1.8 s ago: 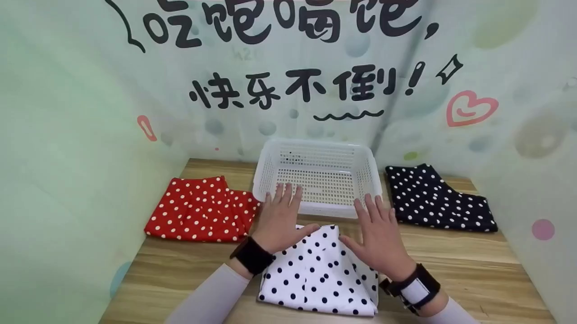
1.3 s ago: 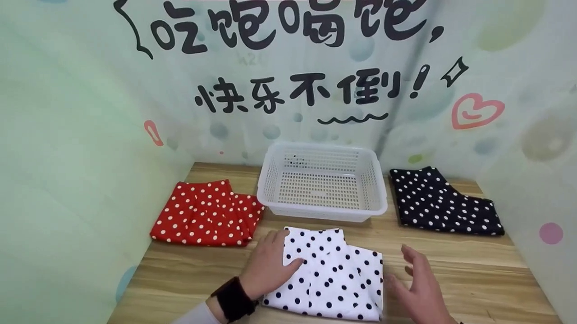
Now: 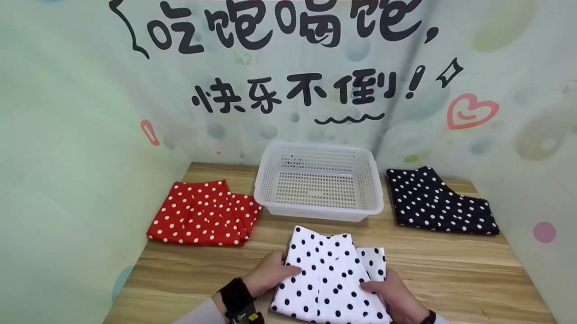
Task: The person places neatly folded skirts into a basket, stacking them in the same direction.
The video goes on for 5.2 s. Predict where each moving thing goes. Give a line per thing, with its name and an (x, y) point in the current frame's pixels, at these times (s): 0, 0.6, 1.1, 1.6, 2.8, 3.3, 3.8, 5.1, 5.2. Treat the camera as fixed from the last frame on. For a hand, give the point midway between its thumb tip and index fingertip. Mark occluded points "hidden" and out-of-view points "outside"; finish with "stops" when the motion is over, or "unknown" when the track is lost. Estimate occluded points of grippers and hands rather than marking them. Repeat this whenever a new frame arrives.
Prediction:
white skirt with black polka dots: (331, 280) (335, 240) (320, 172) (324, 177) (318, 188) stops
navy skirt with white polka dots: (435, 204) (435, 204) (435, 204) (435, 204) (435, 204) (429, 210) (426, 267) (334, 273) (335, 274)
left hand: (300, 260) (295, 210) (287, 149) (290, 153) (402, 217) (395, 213) (383, 281) (290, 265) (290, 259)
right hand: (357, 270) (367, 226) (353, 164) (360, 166) (490, 211) (480, 230) (484, 293) (398, 268) (395, 269)

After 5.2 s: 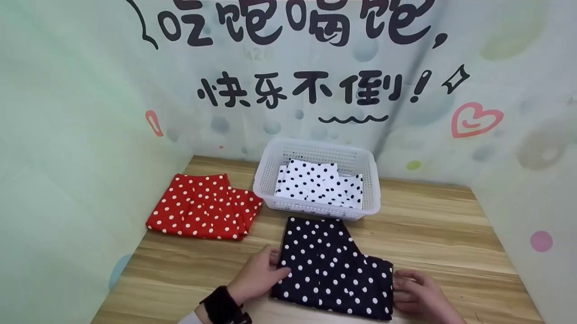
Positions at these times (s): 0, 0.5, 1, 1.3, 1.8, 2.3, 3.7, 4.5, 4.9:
navy skirt with white polka dots: (330, 272) (336, 277) (340, 279) (347, 265) (331, 178) (326, 176) (320, 181) stops
red skirt with white polka dots: (204, 210) (204, 210) (204, 210) (204, 210) (204, 210) (204, 210) (204, 210) (209, 225) (256, 256)
left hand: (286, 255) (303, 266) (304, 270) (308, 250) (296, 168) (290, 160) (167, 195) (173, 223) (216, 256)
right hand: (391, 272) (370, 279) (376, 280) (386, 259) (370, 173) (369, 162) (257, 228) (242, 232) (287, 260)

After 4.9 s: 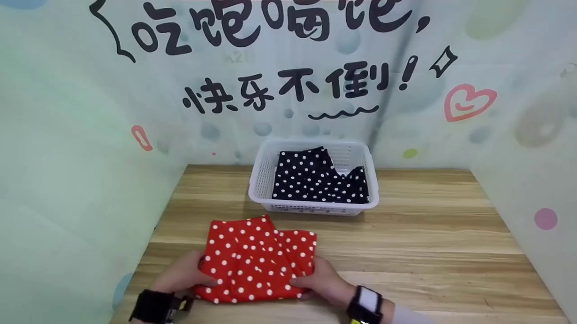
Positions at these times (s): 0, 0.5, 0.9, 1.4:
red skirt with white polka dots: (256, 263) (332, 266) (341, 264) hidden
left hand: (218, 265) (285, 274) (297, 263) unknown
right hand: (289, 263) (374, 253) (377, 256) unknown

